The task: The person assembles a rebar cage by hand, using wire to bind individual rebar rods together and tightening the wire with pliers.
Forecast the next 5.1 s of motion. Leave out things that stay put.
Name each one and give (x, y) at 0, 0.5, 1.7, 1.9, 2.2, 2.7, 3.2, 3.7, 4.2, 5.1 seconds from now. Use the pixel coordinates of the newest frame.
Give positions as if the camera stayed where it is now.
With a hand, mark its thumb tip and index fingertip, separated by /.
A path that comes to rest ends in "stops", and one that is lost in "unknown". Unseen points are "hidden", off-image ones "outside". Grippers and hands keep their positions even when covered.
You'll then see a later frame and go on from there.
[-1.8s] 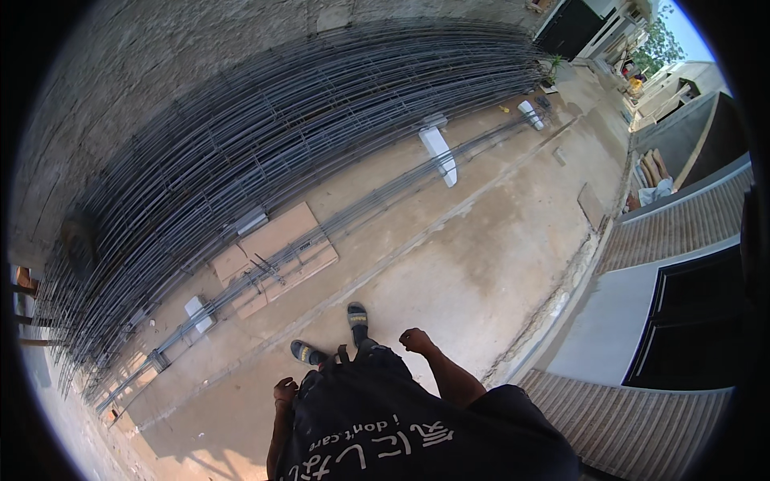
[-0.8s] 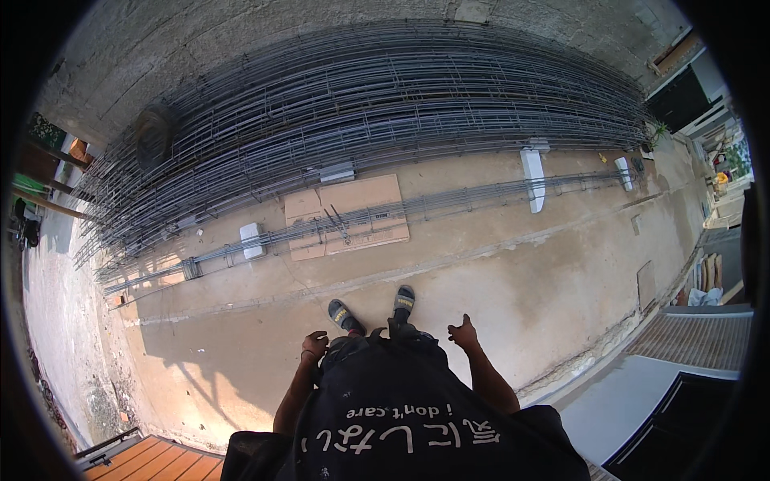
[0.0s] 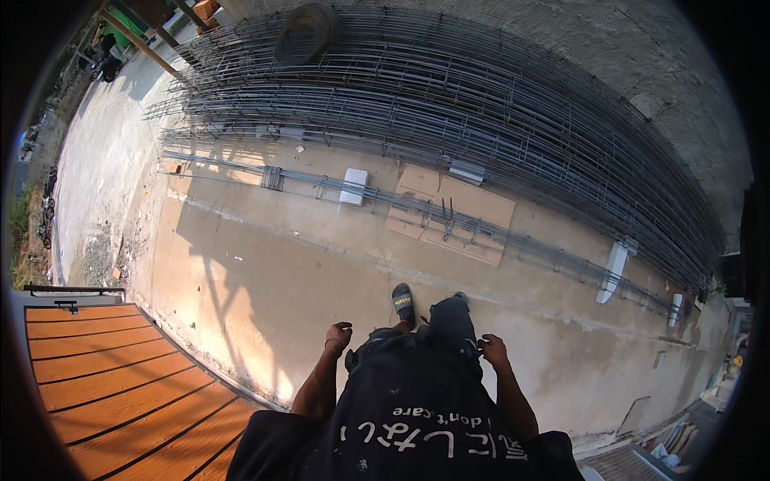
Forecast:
blue-handled pliers: (448, 218) (448, 218) (448, 218) (448, 218) (448, 218) (452, 214) (448, 227) (422, 243) (415, 241) (415, 241)
thin tie wire: hidden hidden hidden hidden hidden (380, 238) (380, 238) (370, 225) (372, 220) (373, 216)
left hand: (350, 331)/(351, 326) (354, 303)/(354, 299) (279, 227)/(282, 225) (276, 217)/(279, 217) (328, 220)/(331, 217) (381, 210)/(385, 208) (376, 177)/(378, 176) (376, 218)/(373, 215) stops
right hand: (478, 341)/(482, 336) (477, 314)/(481, 311) (390, 279)/(395, 278) (379, 274)/(384, 276) (389, 257)/(393, 257) (449, 220)/(461, 214) (443, 231)/(454, 229) (414, 252)/(426, 249) (376, 231)/(380, 229) (375, 225)/(378, 221)

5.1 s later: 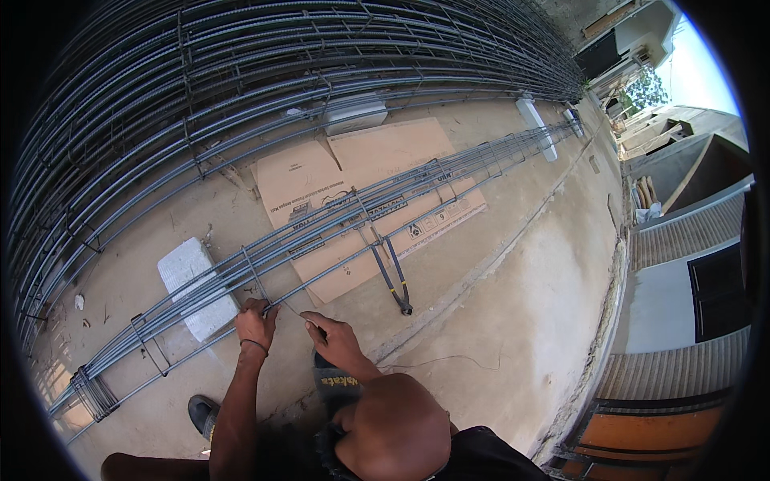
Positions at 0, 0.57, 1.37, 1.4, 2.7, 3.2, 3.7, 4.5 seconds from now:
thin tie wire: (301, 316) (306, 318) (313, 322) (313, 322) (319, 265) (330, 243) (313, 284) (283, 307)
right hand: (309, 324)/(305, 313) (312, 328)/(309, 318) (314, 331)/(311, 323) (314, 332)/(312, 323) (311, 264)/(308, 258) (327, 242)/(327, 243) (328, 285)/(319, 279) (294, 310)/(288, 306)

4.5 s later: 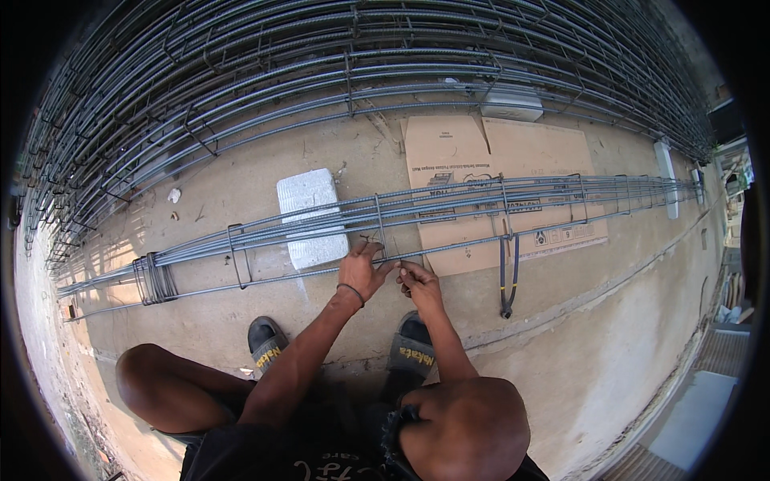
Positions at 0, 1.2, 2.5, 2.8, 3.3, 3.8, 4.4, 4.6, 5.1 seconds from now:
thin tie wire: (401, 265) (433, 288) (404, 274) (401, 275) (400, 275) (393, 269) (390, 264) stops
left hand: (395, 264)/(381, 253) (415, 270)/(415, 265) (381, 250)/(380, 233) (384, 270)/(387, 245) (390, 267)/(392, 251) (385, 264)/(387, 261) (385, 262)/(387, 259) (383, 268)/(384, 260) (388, 264)/(388, 256)
right hand: (402, 271)/(397, 265) (440, 298)/(434, 299) (408, 280)/(404, 279) (406, 282)/(401, 281) (405, 284)/(401, 280) (394, 280)/(394, 272) (388, 268)/(394, 268) stops

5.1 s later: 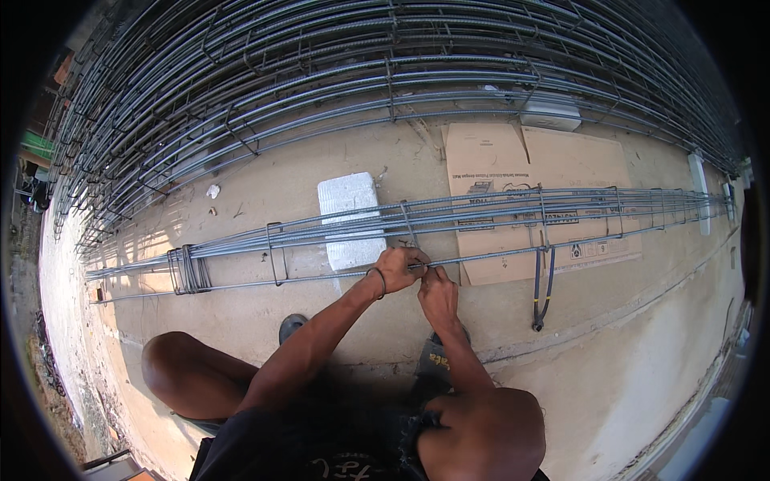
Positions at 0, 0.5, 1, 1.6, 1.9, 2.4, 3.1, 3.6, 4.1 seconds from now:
left hand: (424, 271)/(424, 263) (430, 275)/(430, 262) (430, 272)/(430, 255) (411, 273)/(412, 255) (415, 272)/(417, 267) (412, 253)/(413, 243) (410, 253)/(413, 246) (414, 256)/(415, 254) (417, 268)/(416, 265)

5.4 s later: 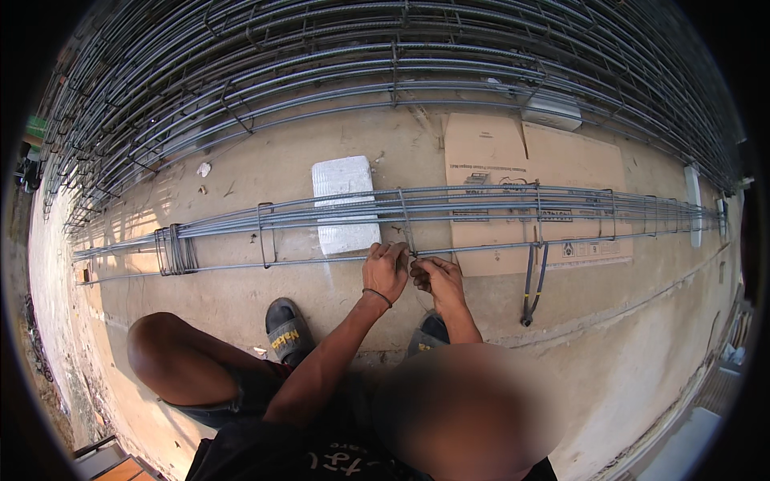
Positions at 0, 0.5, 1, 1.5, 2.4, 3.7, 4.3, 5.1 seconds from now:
blue-handled pliers: (533, 285) (533, 285) (533, 285) (533, 285) (533, 285) (507, 302) (487, 322) (477, 328)
thin tie wire: (415, 260) (412, 273) (418, 278) (437, 271) (406, 275) (400, 292) stops
left hand: (403, 253)/(405, 246) (407, 274)/(409, 259) (414, 201)/(405, 203) (414, 193)/(413, 179) (416, 186)/(417, 182) (415, 187)/(412, 184) (413, 176)/(403, 160) (148, 291)/(78, 130)
right hand: (420, 261)/(415, 265) (420, 271)/(426, 273) (422, 282)/(428, 287) (436, 274)/(442, 281) (411, 301)/(412, 282) (517, 300)/(537, 286) (507, 325)/(486, 324) (469, 353)/(464, 343)

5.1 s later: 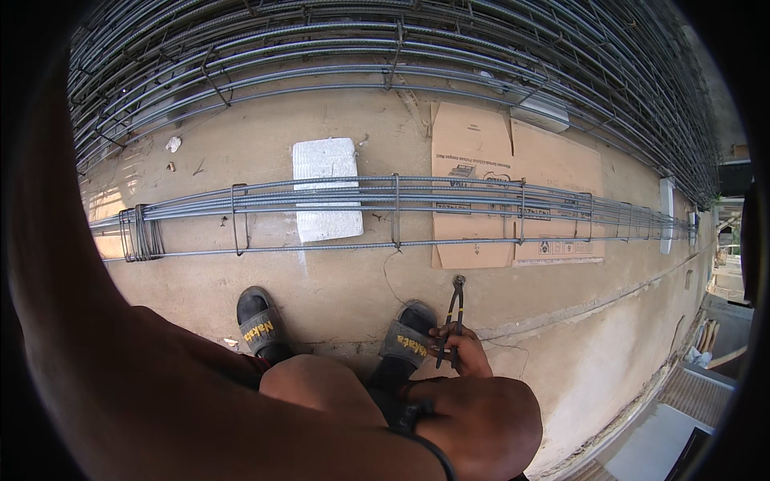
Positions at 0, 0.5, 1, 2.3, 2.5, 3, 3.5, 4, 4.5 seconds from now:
blue-handled pliers: (454, 320) (456, 315) (446, 309) (415, 299) (417, 300) (411, 302) (411, 299) (407, 301) (421, 304)
thin tie wire: (393, 292) (393, 292) (393, 292) (389, 262) (390, 263) (389, 266) (386, 265) (471, 335) (518, 340)
right hand: (446, 345)/(441, 334) (444, 342)/(439, 330) (446, 341)/(439, 326) (443, 325)/(403, 293) (442, 322)/(404, 290) (433, 323)/(405, 291) (439, 315)/(407, 288) (412, 326)/(407, 312) (420, 332)/(434, 310)

